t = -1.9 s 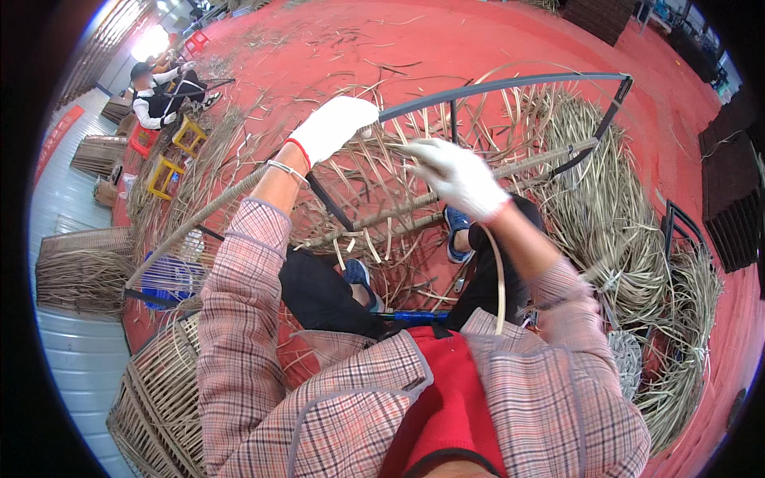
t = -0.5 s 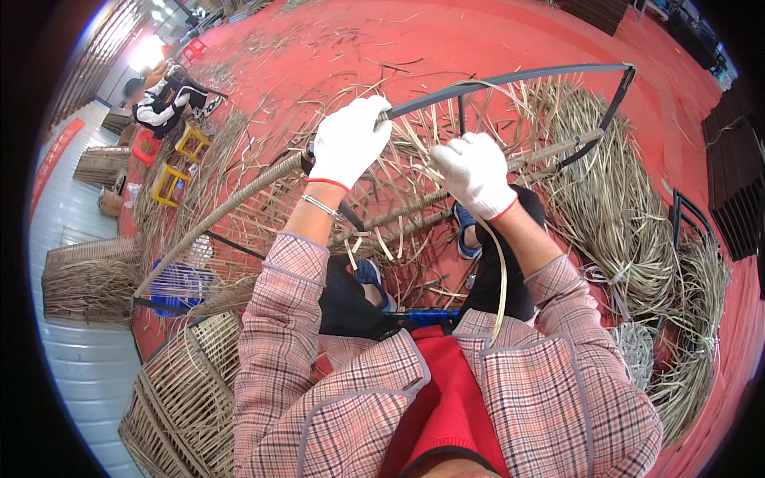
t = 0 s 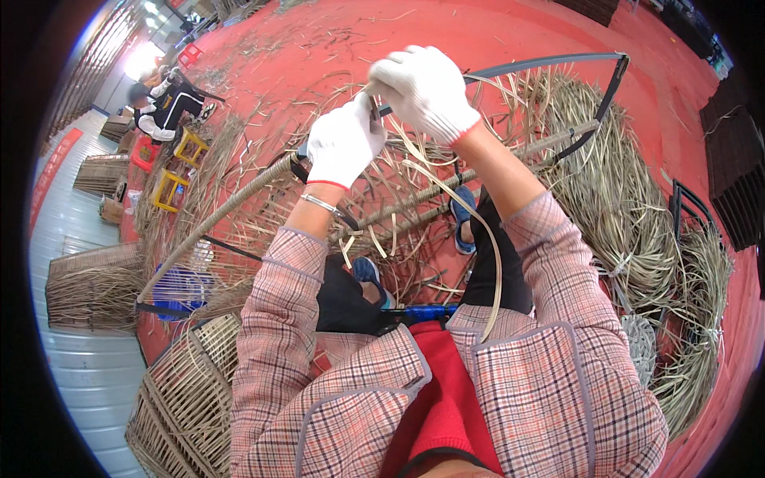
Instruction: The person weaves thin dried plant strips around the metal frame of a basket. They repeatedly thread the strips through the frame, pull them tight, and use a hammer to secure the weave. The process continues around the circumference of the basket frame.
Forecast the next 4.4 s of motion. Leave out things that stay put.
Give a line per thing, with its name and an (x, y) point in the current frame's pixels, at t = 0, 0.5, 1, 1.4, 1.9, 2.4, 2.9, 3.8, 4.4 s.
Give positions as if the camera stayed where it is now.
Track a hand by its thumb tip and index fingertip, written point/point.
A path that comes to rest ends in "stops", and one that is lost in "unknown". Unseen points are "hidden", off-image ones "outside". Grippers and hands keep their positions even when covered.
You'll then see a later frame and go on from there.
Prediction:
long dried weaving strip: (375, 102) (461, 82) (442, 96) (405, 131) (373, 79) (436, 59) (520, 66) (411, 133) (426, 120)
left hand: (375, 126)/(363, 113) (374, 126)/(368, 108) (376, 124)/(371, 113) (373, 129)/(372, 113) (389, 127)/(368, 112) (388, 124)/(379, 112) (383, 124)/(375, 112) (380, 140)/(377, 109) (394, 122)/(386, 105)
right hand: (371, 90)/(379, 86) (378, 92)/(382, 88) (384, 139)/(384, 119) (411, 143)/(410, 151) (360, 47)/(369, 45) (467, 49)/(475, 39) (587, 106)/(590, 68) (419, 119)/(436, 115) (377, 95)/(385, 81)

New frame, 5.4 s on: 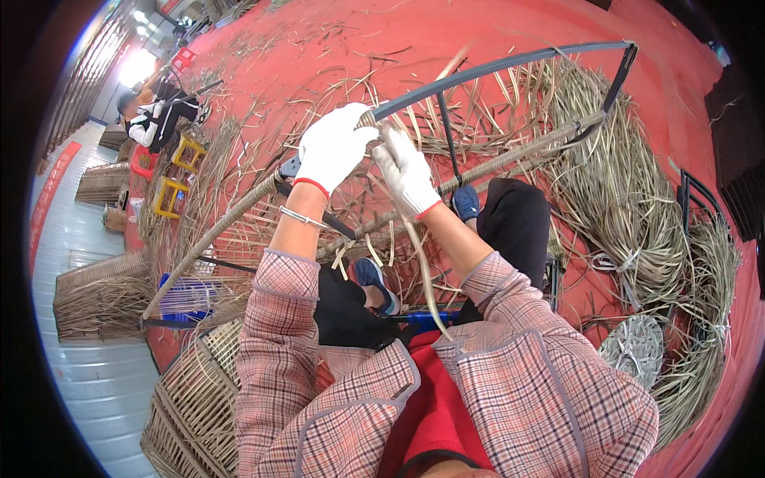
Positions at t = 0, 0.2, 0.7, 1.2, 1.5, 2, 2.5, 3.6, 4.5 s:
metal basket frame with woven strips: (373, 222) (374, 222) (373, 215) (372, 213) (367, 215) (379, 202) (365, 179) (378, 178) (375, 196)
long dried weaving strip: (388, 129) (385, 130) (386, 135) (394, 134) (406, 141) (417, 136) (399, 109) (394, 139) (398, 112)
left hand: (372, 131)/(362, 117) (373, 130)/(364, 115) (373, 125)/(363, 116) (374, 129)/(362, 107) (409, 193)/(404, 172) (418, 205)/(408, 186) (404, 179)/(404, 156) (405, 184)/(402, 167) (395, 217)/(394, 203)
right hand: (378, 150)/(381, 126) (390, 149)/(391, 129) (379, 154)/(381, 134) (397, 155)/(398, 154) (427, 182)/(429, 182) (430, 198)/(436, 184) (418, 157)/(416, 152) (428, 196)/(433, 199) (431, 220)/(439, 221)

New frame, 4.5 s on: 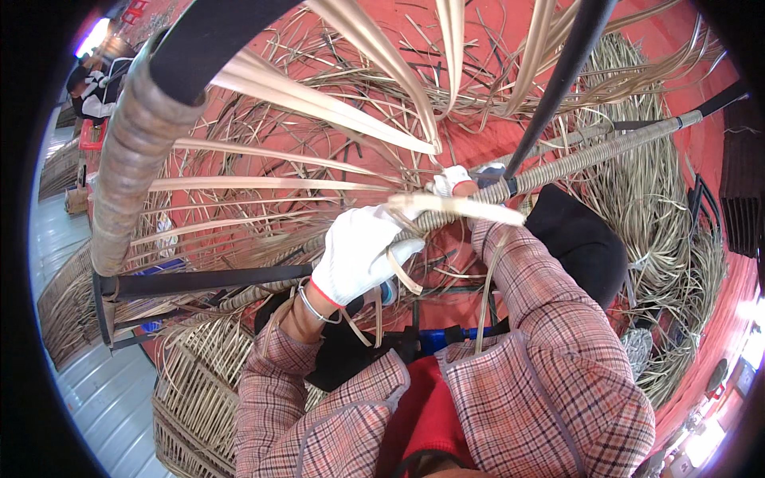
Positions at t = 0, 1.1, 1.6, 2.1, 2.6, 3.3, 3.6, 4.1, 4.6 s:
metal basket frame with woven strips: (388, 225) (394, 209) (402, 210) (404, 215) (416, 210) (422, 202) (408, 194) (401, 212) (398, 216)
short dried binding strip: hidden hidden hidden hidden hidden (438, 205) (460, 205) (436, 173) (433, 149)
left hand: (417, 249)/(414, 223) (419, 220)/(414, 183) (421, 225)/(414, 191) (424, 226)/(421, 189) (426, 228)/(427, 192) (422, 219)/(422, 184) (424, 199)/(423, 168) (434, 209)/(430, 179) (428, 197)/(434, 172)
right hand: (430, 186)/(439, 186) (443, 200)/(445, 192) (438, 202)/(440, 194) (438, 202)/(440, 193) (440, 208)/(444, 198) (434, 208)/(438, 197) (444, 218)/(447, 220) (448, 181)/(451, 179) (424, 137)/(428, 133)

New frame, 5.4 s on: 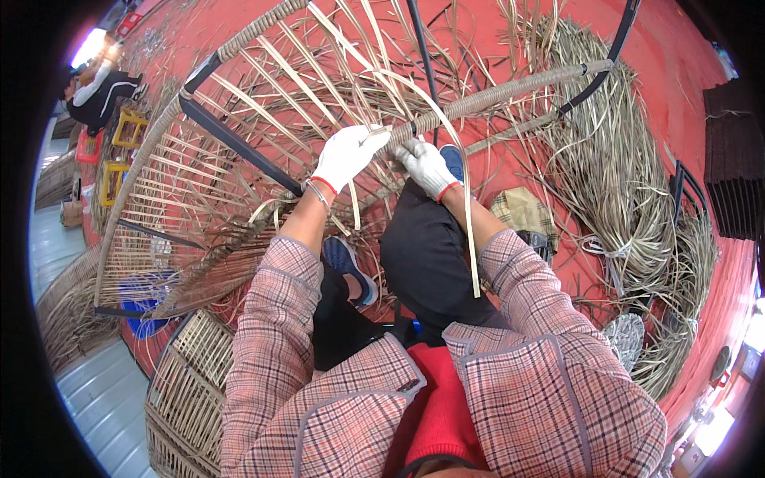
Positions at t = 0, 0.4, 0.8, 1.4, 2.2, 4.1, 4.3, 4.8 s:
short dried binding strip: (400, 143) (420, 144) (403, 148) (387, 134) (363, 113) (376, 106) (376, 101) hidden
dark pneumatic staple gun: (535, 245) (535, 245) (535, 245) (530, 246) (525, 247) (420, 200) (418, 196) (514, 213)
left hand: (383, 137)/(382, 133) (383, 135)/(379, 135) (386, 136)/(382, 135) (398, 146)/(391, 139) (383, 118)/(378, 115) (395, 111)/(395, 114) (391, 108)/(392, 110) (387, 147)/(379, 131)
right hand: (396, 152)/(394, 153) (420, 165)/(421, 159) (401, 160)/(409, 160) (396, 137)/(397, 145) (520, 264)/(545, 250) (440, 215)/(441, 172) (441, 209)/(440, 169) (513, 231)/(523, 223)

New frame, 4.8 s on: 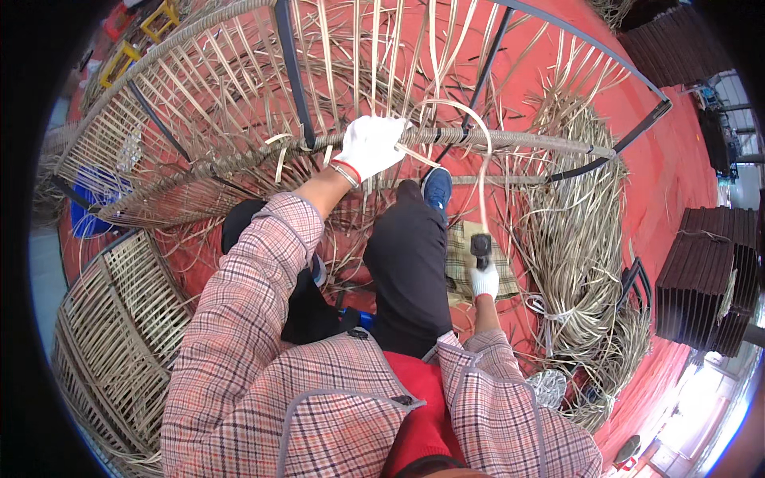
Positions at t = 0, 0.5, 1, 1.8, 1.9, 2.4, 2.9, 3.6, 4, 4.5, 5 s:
metal basket frame with woven strips: (371, 137) (375, 143) (374, 163) (365, 178) (365, 181) (372, 208) (371, 217) (371, 224) (367, 226) (374, 214) (367, 213)
long dried weaving strip: (436, 60) (436, 60) (436, 60) (475, 58) (476, 53) (603, 98) (457, 105) (485, 59) (536, 92) (478, 122) (483, 125)
left hand: (402, 144)/(401, 127) (404, 165)/(396, 142) (403, 190)/(402, 172) (447, 190)/(460, 160) (478, 139)/(495, 97) (477, 94)/(469, 68) (483, 77)/(453, 86) (471, 96)/(475, 61) (491, 110)/(488, 85) (481, 89)/(470, 68) (485, 70)/(451, 77)
right hand: (472, 265)/(482, 263) (490, 257)/(495, 251) (431, 113)/(454, 76) (470, 51)/(474, 57) (462, 57)/(473, 71) (678, 159)/(678, 137) (475, 155)/(476, 119) (512, 28)/(527, 43) (584, 141)/(587, 128) (646, 301)/(671, 295) (488, 161)/(501, 163)

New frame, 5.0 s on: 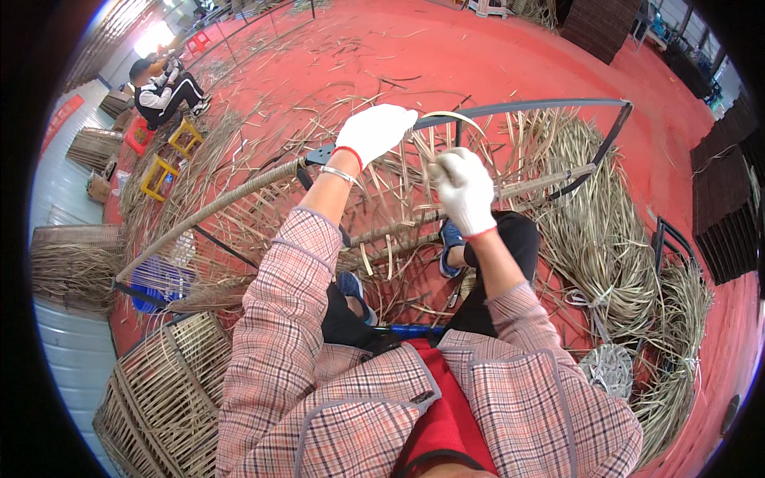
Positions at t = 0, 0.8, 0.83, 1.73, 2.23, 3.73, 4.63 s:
metal basket frame with woven strips: (377, 227) (381, 225) (381, 225) (383, 227) (394, 216) (367, 222) (377, 220)
long dried weaving strip: (428, 149) (606, 154) (582, 162) (428, 155) (421, 149) (424, 160) (433, 147)
left hand: (410, 117)/(398, 130) (415, 137)/(412, 120) (415, 137)/(411, 120) (412, 125)/(406, 120) (409, 138)/(410, 122) (407, 206)/(404, 201) (419, 193)/(416, 185)
right hand: (429, 164)/(437, 162) (654, 170)/(661, 173) (659, 190)/(668, 191) (430, 180)/(434, 177) (410, 173)/(416, 174) (422, 194)/(424, 195) (421, 198)/(424, 193)

